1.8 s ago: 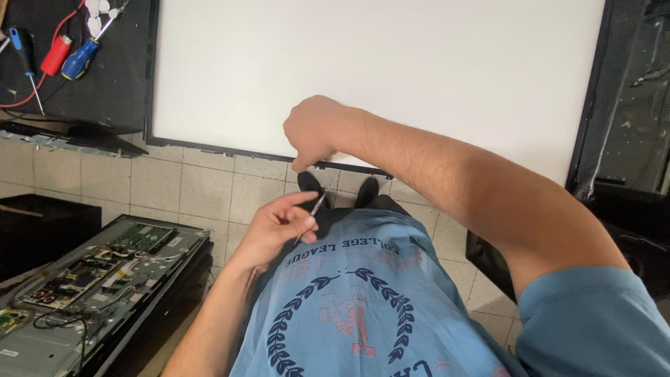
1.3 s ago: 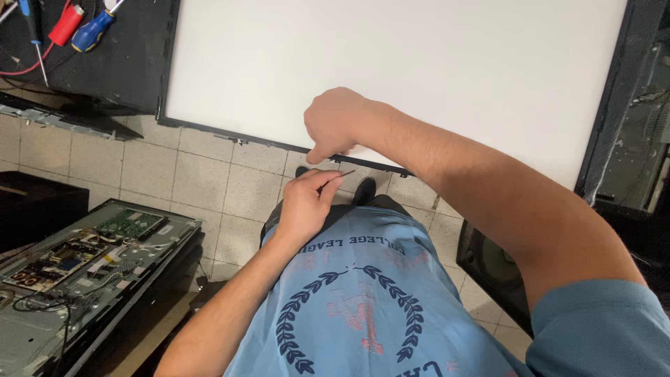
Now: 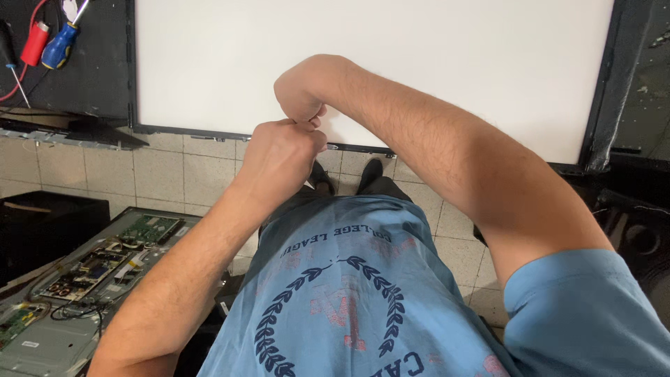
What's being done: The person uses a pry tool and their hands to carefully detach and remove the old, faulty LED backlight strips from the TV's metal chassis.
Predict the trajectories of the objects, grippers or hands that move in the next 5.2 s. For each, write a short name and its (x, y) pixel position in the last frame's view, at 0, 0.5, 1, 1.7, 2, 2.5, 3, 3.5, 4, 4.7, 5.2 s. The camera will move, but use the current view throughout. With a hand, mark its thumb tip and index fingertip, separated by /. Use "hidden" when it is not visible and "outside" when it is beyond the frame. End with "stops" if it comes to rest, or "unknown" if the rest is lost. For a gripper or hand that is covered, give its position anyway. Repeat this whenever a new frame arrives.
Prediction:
thin metal pry tool: (325, 147) (336, 159) (327, 147) (324, 159) (343, 152) (345, 153) (321, 179) (320, 144) (322, 139) (296, 147) (302, 145)
black plastic TV panel frame: (351, 148) (346, 147) (348, 148) (346, 147) (348, 147) (349, 147) (350, 147) (339, 144) (353, 146) (334, 144) (325, 143)
left hand: (303, 147)/(298, 159) (332, 154)/(324, 168) (304, 150)/(308, 159) (323, 155)/(317, 156) (330, 152)/(325, 159) (331, 158)/(329, 158) (328, 194)/(321, 182) (306, 136)/(307, 150) (313, 133)/(312, 139) (298, 146)/(294, 133) (301, 151)/(296, 140)
right hand: (316, 116)/(317, 126) (308, 128)/(317, 128) (318, 118)/(318, 127) (308, 132)/(315, 128) (301, 139)/(314, 131) (300, 140)/(313, 133) (297, 146)/(311, 137) (322, 116)/(334, 111) (391, 157)/(395, 148) (345, 150)/(345, 151) (338, 147)/(347, 146)

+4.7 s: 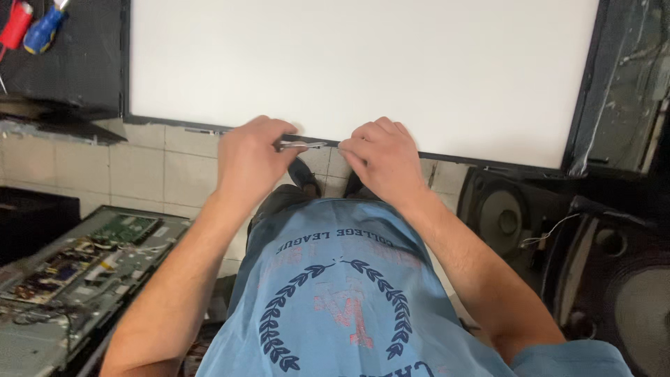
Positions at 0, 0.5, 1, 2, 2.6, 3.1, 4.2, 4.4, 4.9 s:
thin metal pry tool: (297, 145) (302, 144) (303, 142) (328, 140) (316, 165) (320, 172) (329, 164) (321, 160) (313, 144)
left hand: (299, 144)/(295, 131) (301, 149)/(296, 138) (304, 145)/(298, 141) (320, 134)/(311, 134) (315, 166)/(309, 170) (324, 172)/(322, 173) (329, 167)/(331, 166) (322, 164)/(323, 164) (303, 148)/(305, 154)
right hand: (345, 150)/(345, 150) (338, 146)/(346, 146) (343, 148)/(354, 153) (394, 159)/(402, 146) (402, 156)/(401, 150) (408, 156)/(408, 152) (366, 151)/(381, 159) (365, 151)/(384, 160) (366, 160)/(373, 142)

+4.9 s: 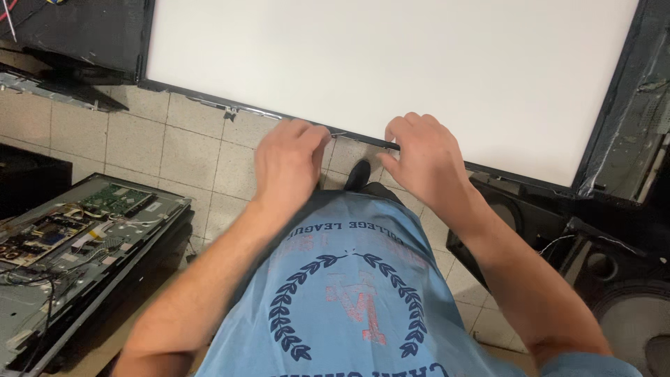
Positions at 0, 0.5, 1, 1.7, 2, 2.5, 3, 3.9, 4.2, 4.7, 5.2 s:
thin metal pry tool: (334, 134) hidden hidden hidden (343, 141) (345, 145) (348, 143) (339, 171) (335, 171) (343, 169) (343, 170)
left hand: (324, 137)/(325, 143) (331, 120)/(324, 132) (328, 154)/(335, 141) (336, 148)/(336, 143) (337, 144)/(333, 151) (340, 149)/(334, 160) (340, 152)/(338, 157) (361, 142)/(356, 149) stops
right hand: (383, 157)/(392, 140) (384, 151)/(392, 141) (381, 151)/(389, 140) (349, 131)/(351, 133) (354, 134)/(351, 134) (354, 135)/(349, 134) (354, 132)/(349, 133) (350, 129)/(349, 134) (350, 130)/(349, 135) (350, 127)/(349, 135) (353, 130)/(346, 130)

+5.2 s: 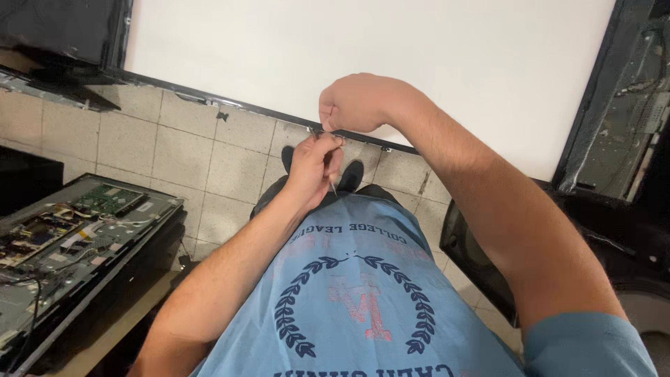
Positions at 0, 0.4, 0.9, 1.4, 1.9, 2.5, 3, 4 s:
thin metal pry tool: (325, 164) (329, 150) (331, 164) (340, 183) (268, 161) (3, 27) (120, 68) (343, 146)
small black strip piece: hidden hidden hidden (358, 156) (293, 148) (27, 12) hidden hidden
left hand: (341, 139)/(340, 146) (341, 133)/(339, 150) (338, 139)/(344, 144) (350, 162)/(358, 169) (290, 160)/(288, 150) (28, 26)/(18, 15) (54, 27)/(45, 5) (334, 153)/(330, 155)
right hand: (333, 124)/(327, 125) (333, 124)/(331, 131) (333, 120)/(332, 128) (330, 122)/(332, 128) (316, 134)/(334, 129) (332, 145)/(341, 139) (325, 139)/(333, 134) (327, 135)/(330, 131)

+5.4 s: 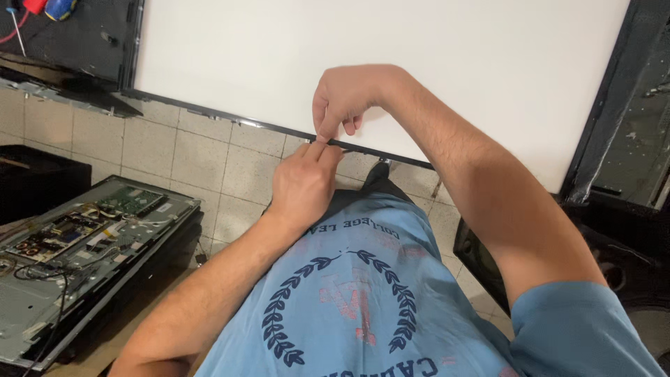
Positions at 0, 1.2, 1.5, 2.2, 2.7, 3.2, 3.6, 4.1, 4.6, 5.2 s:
thin metal pry tool: (343, 153) (237, 134) (186, 105) (198, 123) (356, 187) (407, 166) (414, 166) (423, 167) (439, 175) (504, 197)
black plastic TV panel frame: (337, 143) (344, 145) (337, 143) (332, 143) (339, 144) (350, 145) (356, 147) (357, 144) (361, 150) (375, 153)
left hand: (321, 165)/(333, 160) (250, 129)/(264, 140) (202, 98)/(226, 119) (216, 120)/(229, 136) (354, 198)/(364, 171) (374, 180)/(385, 177) (368, 183)/(383, 176) (391, 181)/(401, 183) (405, 190)/(424, 183) (455, 205)/(474, 205)
right hand: (324, 141)/(326, 137) (374, 156)/(385, 152) (381, 169)/(382, 152) (391, 161)/(408, 161) (389, 160)/(413, 160) (390, 156)/(411, 158) (404, 148)/(410, 158) (387, 157)/(413, 153) (415, 149)/(447, 167) (493, 180)/(491, 182)

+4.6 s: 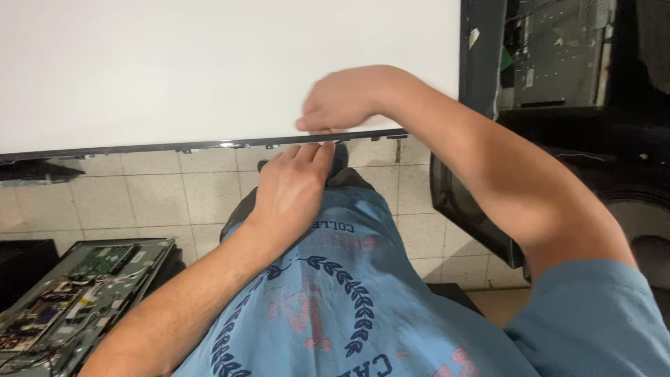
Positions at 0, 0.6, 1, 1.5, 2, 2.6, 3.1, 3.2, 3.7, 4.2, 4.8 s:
thin metal pry tool: (336, 143) (403, 145) (408, 143) (413, 141) (417, 139) (409, 138) (420, 143) (425, 144) (366, 187) (225, 213) outside
black plastic TV panel frame: (239, 143) (252, 142) (265, 142) (273, 140) (271, 141) (273, 139) (273, 137) (272, 137) (299, 129) (254, 145) (239, 151)
left hand: (309, 169)/(322, 156) (360, 168)/(376, 163) (369, 157)/(386, 156) (373, 153)/(385, 156) (391, 163)/(402, 158) (373, 170)/(392, 172) (395, 169)/(408, 150) (386, 176)/(406, 177) (350, 198)/(356, 190) (243, 218)/(232, 242) outside
right hand: (296, 125)/(337, 133) (387, 132)/(387, 134) (384, 133)/(384, 129) (407, 105)/(385, 130) (384, 133)/(381, 131) (385, 133)/(381, 131) (387, 132)/(383, 133) (386, 133)/(382, 132) (421, 128)/(408, 128) (394, 148)/(390, 126) (306, 156)/(317, 149)

